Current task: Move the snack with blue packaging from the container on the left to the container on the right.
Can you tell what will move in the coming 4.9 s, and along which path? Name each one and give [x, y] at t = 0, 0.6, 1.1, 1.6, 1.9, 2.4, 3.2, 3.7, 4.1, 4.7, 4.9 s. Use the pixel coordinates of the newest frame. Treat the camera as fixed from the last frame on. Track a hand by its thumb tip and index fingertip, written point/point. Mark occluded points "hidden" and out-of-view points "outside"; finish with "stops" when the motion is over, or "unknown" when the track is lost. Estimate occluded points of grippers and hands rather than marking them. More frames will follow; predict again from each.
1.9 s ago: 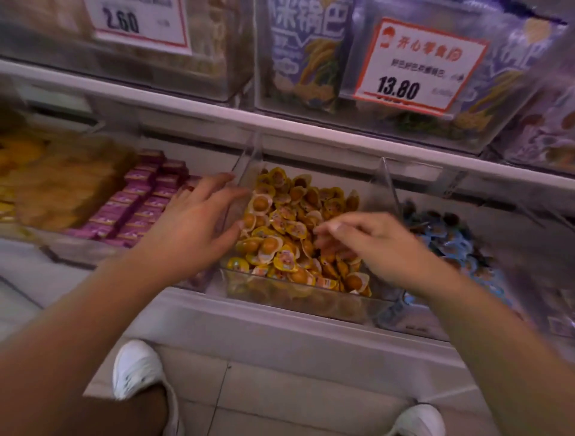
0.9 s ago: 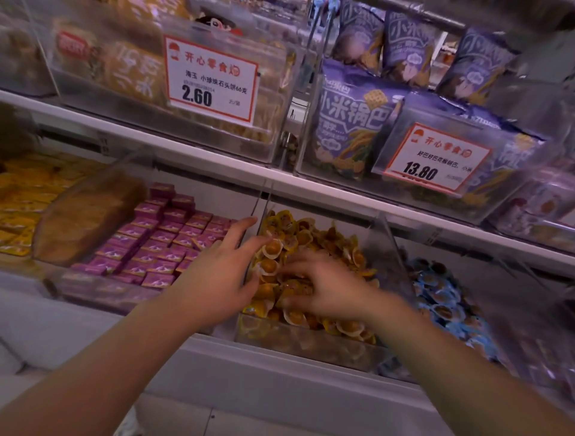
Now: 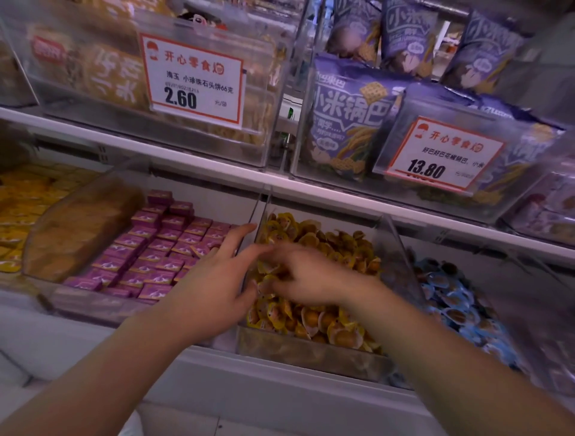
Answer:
blue egg-shaped snack pack: hidden hidden hidden hidden hidden hidden hidden [314, 302] [311, 243] [361, 254] [406, 250]
left hand: [254, 286]/[273, 248] [254, 286]/[274, 249] [254, 286]/[275, 248] [253, 286]/[276, 247] [263, 274]/[272, 252] [314, 323]/[303, 317] [309, 289]/[309, 281] [312, 294]/[298, 294] [302, 249]/[307, 258] [346, 282]/[343, 265] [315, 296]/[312, 295]
right hand: [265, 286]/[253, 264] [315, 313]/[308, 294] [279, 258]/[293, 228] [271, 246]/[267, 261] [255, 258]/[250, 274] [310, 276]/[337, 287] [350, 306]/[339, 287] [328, 288]/[332, 272] [313, 312]/[302, 287] [341, 251]/[338, 250] [387, 247]/[382, 251]

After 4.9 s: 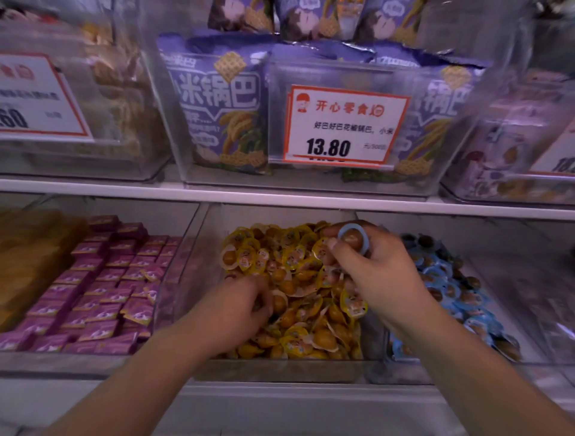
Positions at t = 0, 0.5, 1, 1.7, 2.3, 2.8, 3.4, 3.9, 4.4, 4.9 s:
blue egg-shaped snack pack: [353, 238] [332, 263] [326, 262] [321, 259] hidden hidden hidden hidden hidden hidden
pair of blue egg-shaped snack packs: hidden hidden [282, 262] [317, 287] hidden hidden hidden hidden hidden hidden
blue egg-shaped snack pack: hidden hidden hidden hidden [264, 304] [211, 250] [193, 267] [198, 264] [217, 250] [346, 294]
blue egg-shaped snack pack: hidden hidden hidden hidden hidden hidden hidden hidden [270, 250] [348, 254]
left hand: [274, 302]/[271, 301] [267, 295]/[255, 289] [265, 253]/[282, 255] [295, 251]/[301, 257] [276, 311]/[267, 293] [230, 251]/[225, 229] [201, 267]/[205, 249] [211, 264]/[213, 246] [221, 259]/[224, 238] [323, 278]/[323, 236]
right hand: [333, 238]/[327, 244] [319, 270]/[313, 263] [310, 258]/[301, 268] [297, 253]/[289, 261] [411, 238]/[402, 229] [276, 311]/[261, 301] [281, 309]/[281, 291] [265, 303]/[263, 289] [281, 247]/[274, 258] [329, 254]/[323, 268]

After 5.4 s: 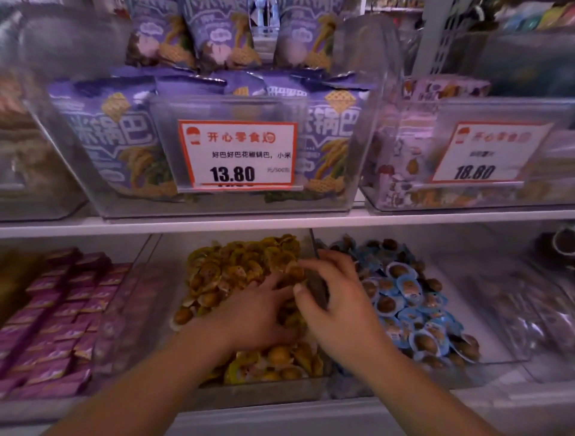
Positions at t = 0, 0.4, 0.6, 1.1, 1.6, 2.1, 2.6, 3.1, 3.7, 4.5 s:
blue egg-shaped snack pack: hidden hidden hidden hidden hidden hidden [167, 277] [135, 274] [137, 276] [143, 281]
left hand: [301, 335]/[305, 290] [214, 340]/[196, 323] [242, 301]/[237, 281] [232, 334]/[219, 328] [236, 328]/[233, 317] [256, 332]/[254, 313] [179, 280]/[155, 311] [140, 276]/[121, 303] [139, 280]/[123, 302] [145, 292]/[126, 310]
right hand: [297, 284]/[297, 262] [301, 285]/[295, 264] [303, 285]/[293, 266] [307, 286]/[294, 269] [309, 287]/[295, 269] [306, 286]/[294, 269] [255, 301]/[249, 273] [283, 246]/[278, 262] [225, 239]/[213, 254] [252, 298]/[248, 275]

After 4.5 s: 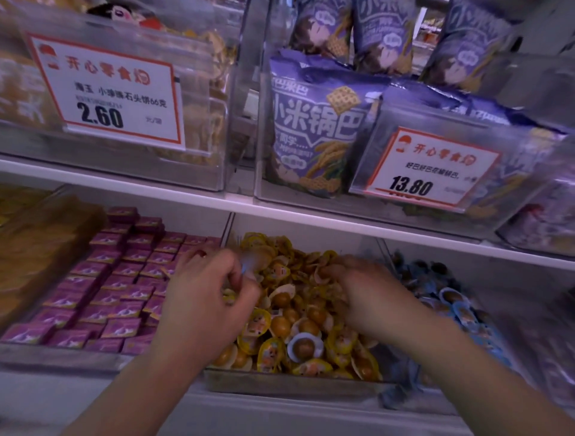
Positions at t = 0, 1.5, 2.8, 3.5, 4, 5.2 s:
left hand: [249, 274]/[231, 288] [321, 312]/[308, 302] [300, 299]/[286, 265] [260, 297]/[272, 263] [216, 308]/[234, 233] [223, 304]/[231, 237]
right hand: [326, 297]/[317, 272] [420, 252]/[415, 247] [305, 231]/[288, 240] [280, 360]/[276, 289] [296, 272]/[302, 242] [309, 365]/[286, 304]

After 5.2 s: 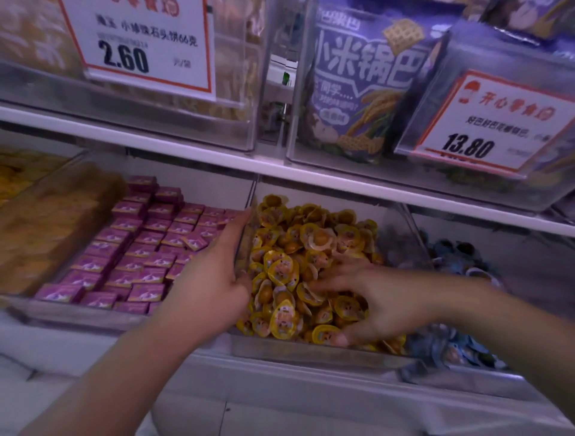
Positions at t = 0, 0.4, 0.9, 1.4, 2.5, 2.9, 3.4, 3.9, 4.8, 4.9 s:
blue egg-shaped snack pack: hidden hidden [271, 263] [401, 265] [419, 256] [418, 256] [429, 256] [518, 265] hidden hidden
blue egg-shaped snack pack: hidden hidden hidden hidden [320, 296] [330, 271] [346, 232] hidden hidden hidden
left hand: [246, 274]/[255, 206] [245, 274]/[258, 205] [246, 274]/[252, 202] [377, 336]/[370, 280] [297, 273]/[303, 248] [331, 307]/[327, 278] [353, 239]/[338, 235] [443, 326]/[408, 283] [371, 305]/[346, 253] [388, 310]/[368, 280]
right hand: [332, 336]/[307, 276] [275, 292]/[267, 257] [271, 274]/[276, 256] [392, 274]/[405, 257] [412, 264]/[425, 249] [409, 265]/[421, 249] [425, 264]/[431, 236] [493, 254]/[487, 246] [437, 273]/[420, 261] [439, 274]/[422, 262]

